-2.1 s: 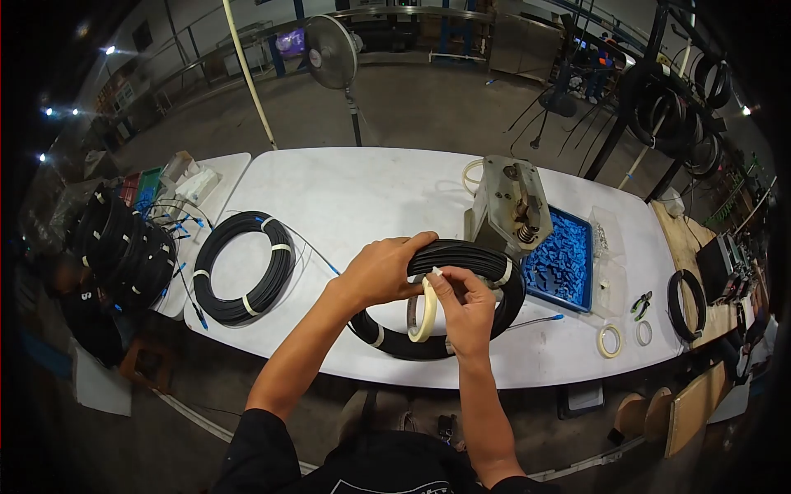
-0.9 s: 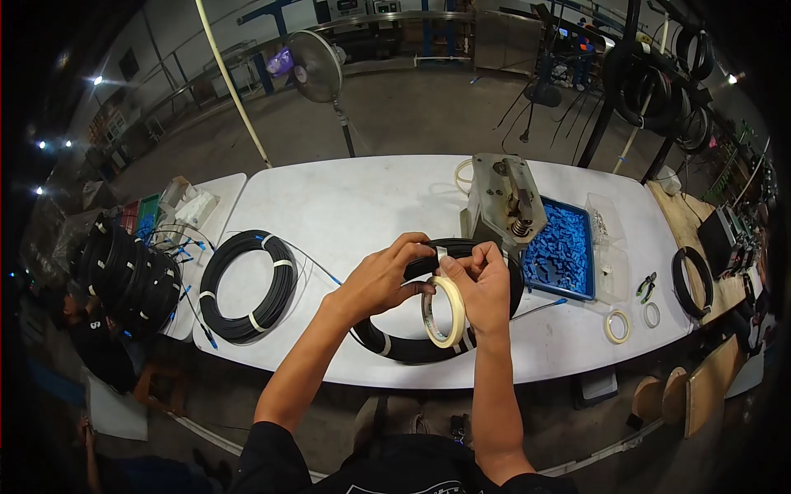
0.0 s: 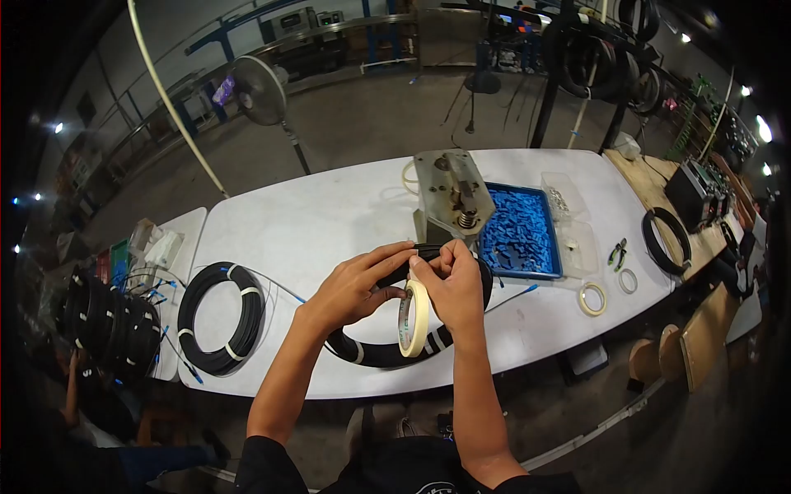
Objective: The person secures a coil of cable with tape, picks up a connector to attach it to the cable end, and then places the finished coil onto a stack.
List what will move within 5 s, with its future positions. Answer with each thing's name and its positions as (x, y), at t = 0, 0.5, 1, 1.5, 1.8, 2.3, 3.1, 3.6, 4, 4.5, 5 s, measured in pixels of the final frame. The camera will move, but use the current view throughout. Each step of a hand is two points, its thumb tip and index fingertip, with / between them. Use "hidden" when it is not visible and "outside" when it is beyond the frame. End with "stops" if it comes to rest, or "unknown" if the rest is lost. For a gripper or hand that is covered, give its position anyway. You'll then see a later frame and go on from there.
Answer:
black cable coil: (408, 305) (446, 300) (458, 302) (449, 304) (444, 303) (441, 300) (433, 308) (431, 307) (426, 301) (418, 301) (412, 299)
masking tape roll: (413, 316) (469, 313) (476, 302) (452, 240) (452, 240) (440, 236) (429, 232) (464, 190) (475, 216) (470, 252) (464, 257)
left hand: (398, 296)/(416, 252) (470, 286)/(492, 257) (476, 280)/(503, 258) (448, 289)/(477, 269) (447, 291)/(470, 265) (442, 289)/(463, 262) (427, 302)/(449, 273) (427, 297)/(452, 269) (430, 282)/(450, 255) (425, 272)/(438, 248) (422, 271)/(427, 249)
right hand: (417, 260)/(442, 266) (492, 283)/(516, 284) (489, 292)/(501, 292) (450, 284)/(459, 270) (452, 283)/(454, 270) (446, 288)/(456, 277) (430, 242)/(421, 239) (469, 170)/(451, 176) (484, 208)/(469, 186) (466, 270)/(477, 225) (459, 285)/(480, 232)

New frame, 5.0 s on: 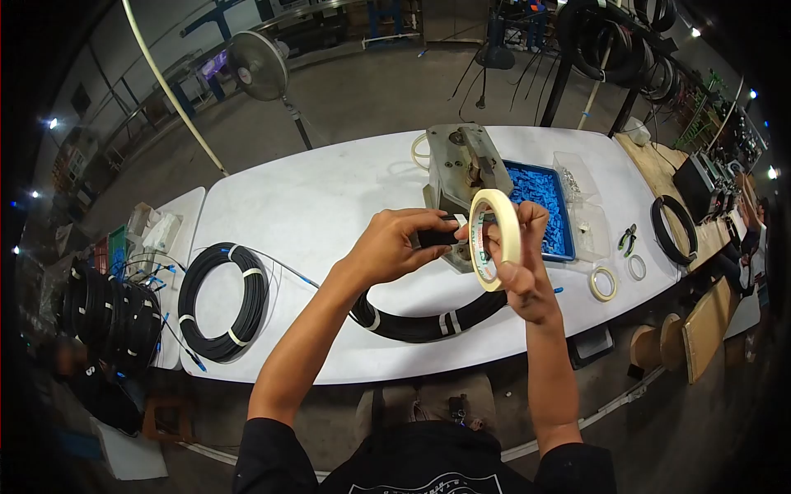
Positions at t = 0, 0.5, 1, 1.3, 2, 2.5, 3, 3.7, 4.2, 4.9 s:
masking tape roll: (494, 240) (479, 282) (484, 296) (466, 294) (438, 268) (439, 267) (433, 273) (429, 288) (430, 271) (425, 289)
left hand: (443, 252)/(449, 228) (436, 253)/(460, 221) (448, 250)/(469, 224) (441, 245)/(457, 218) (437, 238)/(438, 222) (440, 235)/(439, 222) (456, 241)/(439, 209) (450, 245)/(441, 216) (449, 259)/(444, 218) (429, 269)/(419, 229)
right hand: (491, 270)/(510, 212) (468, 324)/(498, 253) (473, 332)/(515, 267) (450, 325)/(493, 264) (448, 247)/(440, 247) (446, 256)/(440, 241) (449, 253)/(436, 247) (437, 247)/(433, 256) (421, 276)/(421, 269) (392, 305)/(393, 282)

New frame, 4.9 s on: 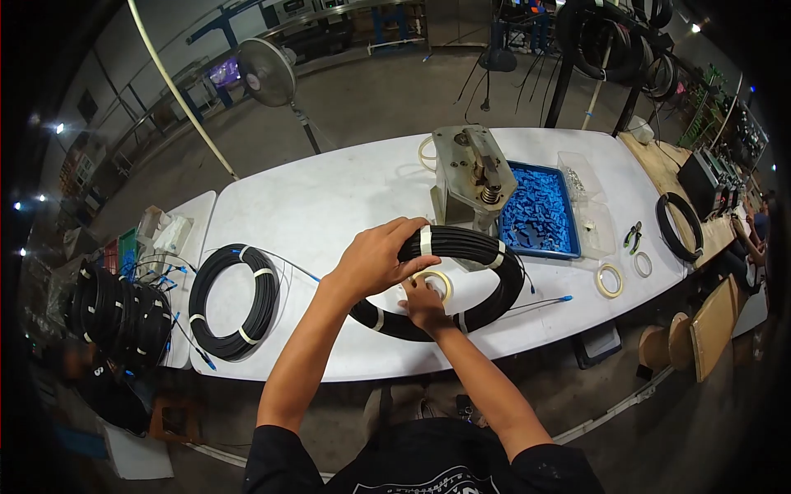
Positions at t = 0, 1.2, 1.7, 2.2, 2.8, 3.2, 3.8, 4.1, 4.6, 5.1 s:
black cable coil: (435, 283) (443, 276) (459, 274) (454, 273) (462, 275) (468, 276) (465, 275) (464, 274) (457, 274) (457, 279)
left hand: (435, 262)/(425, 224) (372, 254)/(368, 229) (397, 236)/(401, 220) (382, 230)/(381, 229) (347, 214)/(363, 219) (371, 212)/(382, 220) (376, 213)/(387, 222) (370, 215)/(383, 222) (386, 230)/(395, 233) (408, 262)/(396, 240)
right hand: (401, 303)/(402, 280) (501, 266)/(514, 248) (511, 271)/(529, 243) (510, 269)/(532, 238) (551, 243)/(545, 237) (557, 246)/(551, 242) (553, 247)/(546, 243) (549, 247)/(543, 241) (541, 244)/(536, 237) (508, 270)/(532, 240)

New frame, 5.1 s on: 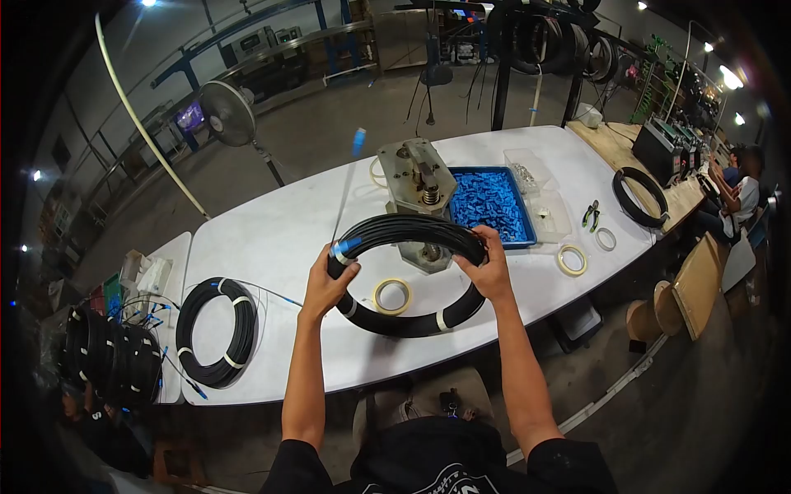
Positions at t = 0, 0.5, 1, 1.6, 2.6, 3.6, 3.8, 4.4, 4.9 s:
black cable coil: (408, 275) (407, 281) (415, 276) (420, 281) (504, 300) (606, 211) (612, 200) (597, 195) (599, 190)
left hand: (361, 266)/(349, 249) (354, 284)/(346, 282) (361, 274)/(355, 279) (364, 296)/(361, 295) (452, 297)/(445, 288) (581, 189)/(572, 184) (591, 176)/(579, 172) (569, 178)/(562, 180) (568, 186)/(562, 188)
right hand: (455, 260)/(472, 229) (463, 260)/(472, 243) (464, 263)/(476, 249) (477, 275)/(484, 261) (553, 318)/(563, 313) (641, 238)/(641, 237) (644, 222)/(643, 221) (626, 197)/(635, 197) (632, 209)/(629, 215)

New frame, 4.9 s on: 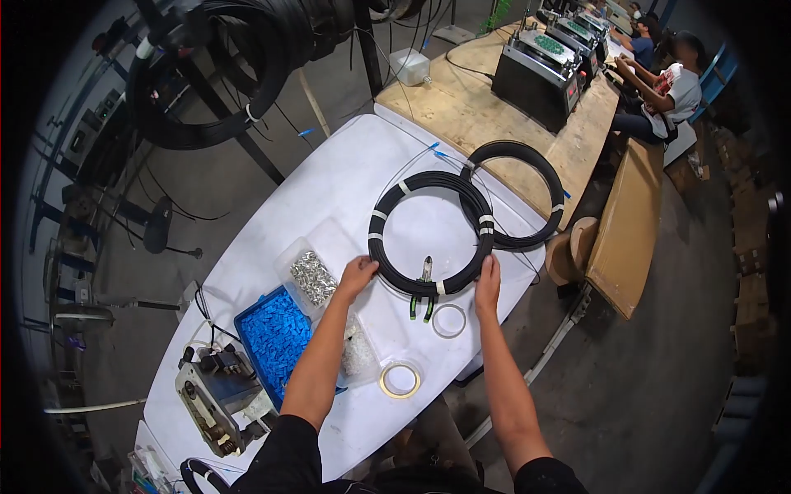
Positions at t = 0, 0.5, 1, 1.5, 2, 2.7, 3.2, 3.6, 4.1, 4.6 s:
masking tape roll: (271, 453) (271, 453) (271, 453) (270, 456) (270, 463) (372, 424) (402, 378) stops
left hand: (376, 261)/(372, 256) (324, 312)/(326, 303) (270, 446)/(271, 442) (273, 475)/(274, 472) (272, 478)/(271, 471) (352, 436)/(352, 426) (385, 396)/(380, 380) (386, 400)/(379, 387) (384, 399)/(378, 384) (383, 393)/(369, 374)
right hand: (486, 258)/(488, 253) (426, 325)/(428, 319) (299, 398)/(299, 397) (273, 456)/(266, 446) (269, 462)/(261, 452) (385, 430)/(390, 418) (418, 385)/(423, 378) (419, 381)/(426, 376) (421, 381)/(424, 373) (423, 375)/(426, 371)

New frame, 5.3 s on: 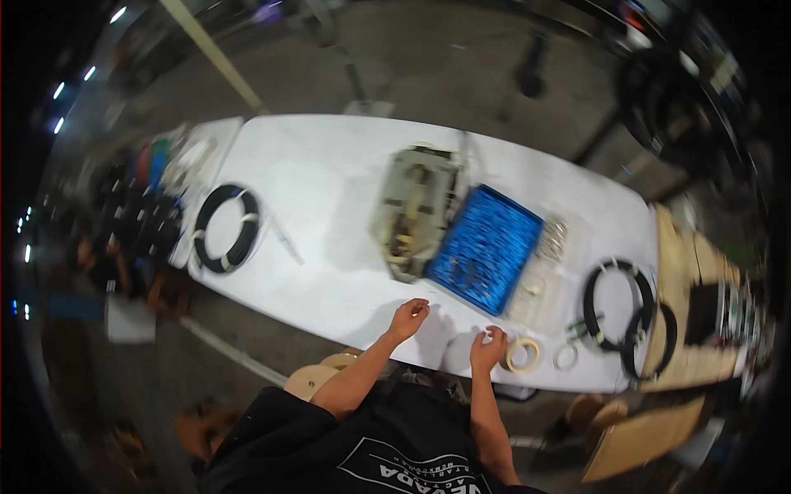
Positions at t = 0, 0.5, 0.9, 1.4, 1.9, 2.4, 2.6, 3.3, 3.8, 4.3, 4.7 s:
black cable coil: (226, 228) (226, 228) (226, 228) (225, 228) (241, 233) (291, 230) (309, 234) (320, 260) (319, 259) (314, 251) (315, 260)
left hand: (427, 310)/(427, 305) (321, 303)/(324, 301) (249, 272)/(252, 272) (221, 255)/(212, 275) (238, 264)/(228, 280) (264, 256)/(249, 249) (279, 260)/(263, 252) (305, 299)/(290, 306) (284, 271)/(267, 258) (282, 236)/(275, 217) (279, 264)/(263, 253)
right hand: (484, 335)/(488, 330) (389, 292)/(390, 288) (318, 245)/(321, 244) (241, 219)/(262, 202) (265, 228)/(281, 207) (308, 260)/(337, 258) (326, 266)/(359, 265) (354, 267)/(381, 248) (351, 269)/(374, 253) (338, 295)/(358, 289) (349, 260)/(366, 246)

